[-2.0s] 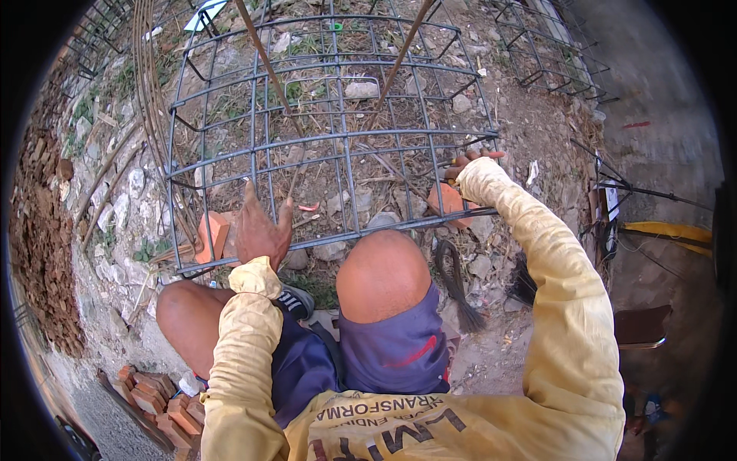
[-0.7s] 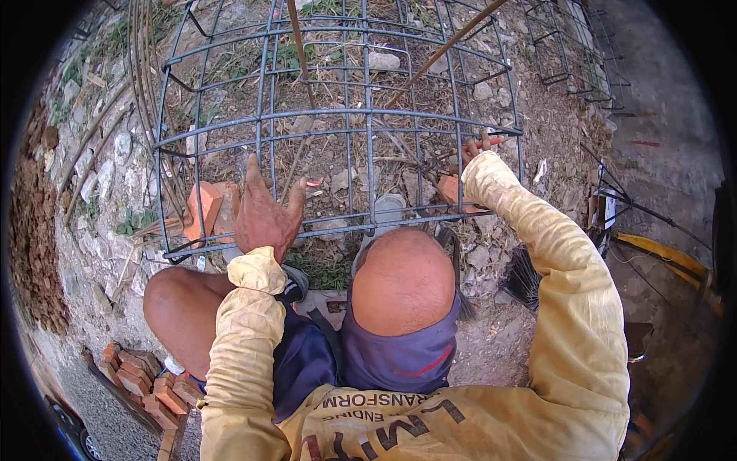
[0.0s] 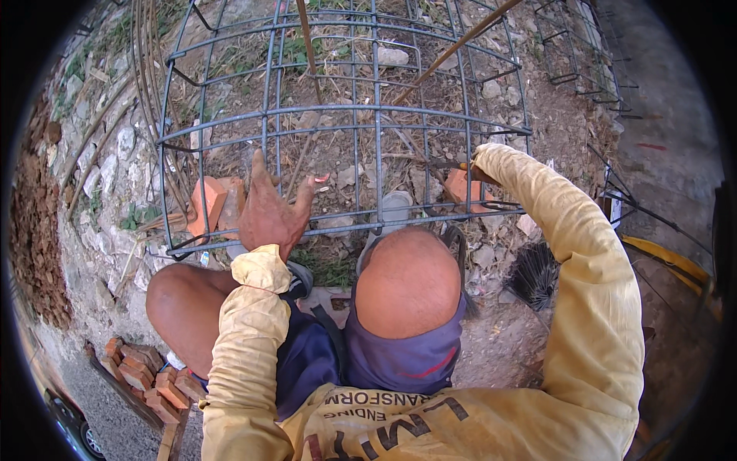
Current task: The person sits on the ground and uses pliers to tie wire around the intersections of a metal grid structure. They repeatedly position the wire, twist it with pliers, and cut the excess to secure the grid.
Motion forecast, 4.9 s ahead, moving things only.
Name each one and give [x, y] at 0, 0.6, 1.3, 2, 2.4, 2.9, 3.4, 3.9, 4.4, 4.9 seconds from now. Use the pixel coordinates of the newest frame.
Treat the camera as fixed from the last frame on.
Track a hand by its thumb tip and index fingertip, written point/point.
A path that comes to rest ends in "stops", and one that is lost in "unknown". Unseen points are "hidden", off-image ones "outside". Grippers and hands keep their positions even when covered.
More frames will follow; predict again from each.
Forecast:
orange-handled pliers: [461, 165] [465, 167] [465, 163] [462, 163] [465, 162] [467, 164] [461, 163] [461, 168] [462, 164] [491, 151]
right hand: [478, 177]/[472, 170] [479, 179]/[474, 152] [476, 184]/[488, 180] [470, 170]/[490, 164] [472, 169]/[487, 176] [482, 176]/[489, 167] [475, 164]/[486, 169] [475, 166]/[480, 182] [472, 156]/[475, 167] [485, 149]/[504, 163]

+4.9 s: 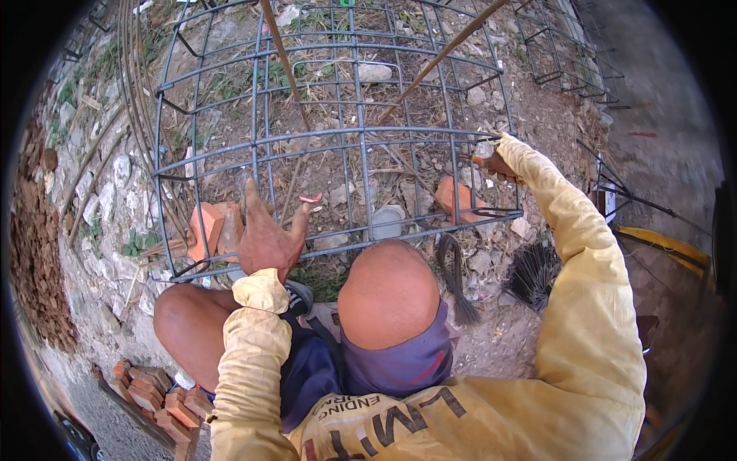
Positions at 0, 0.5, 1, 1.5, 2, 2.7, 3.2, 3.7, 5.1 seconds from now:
orange-handled pliers: [481, 160] [567, 219] [431, 286] [401, 277] [401, 277] hidden hidden hidden hidden
thin strand of tie wire: hidden hidden hidden hidden hidden hidden hidden [560, 425] [398, 336]
left hand: [305, 210]/[250, 181] [299, 208]/[249, 178] [356, 221]/[342, 201] [352, 234]/[335, 221] [356, 225]/[338, 221] [374, 221]/[353, 224] [387, 236]/[360, 199] [485, 403]/[496, 376] [311, 343]/[298, 333]
right hand: [476, 158]/[495, 170] [569, 276]/[557, 284] [436, 304]/[438, 300] [444, 253]/[451, 255] [442, 239]/[444, 244] [470, 239]/[465, 243] [583, 286]/[565, 270] unknown

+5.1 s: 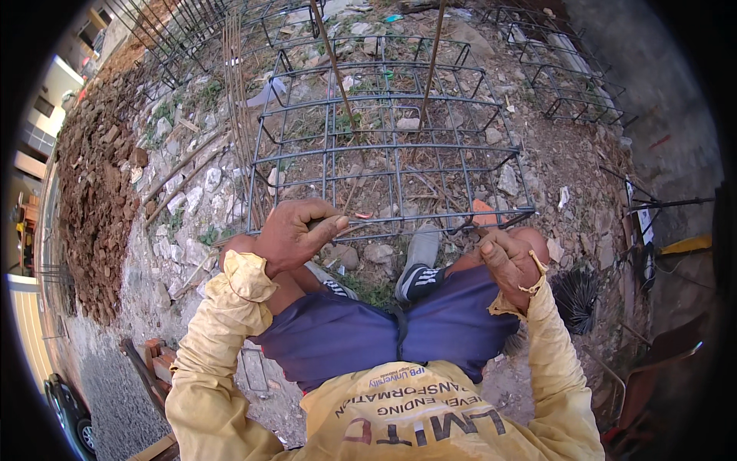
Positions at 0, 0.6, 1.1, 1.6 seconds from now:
thin strand of tie wire: [403, 225] [345, 270] [369, 298] [356, 310]
left hand: [342, 220]/[335, 222] [289, 229]/[281, 239] [290, 297]/[270, 305] [317, 308]/[291, 302]
right hand: [474, 258]/[467, 257] [415, 301]/[408, 298] [445, 300]/[439, 298] [400, 323]/[397, 318]

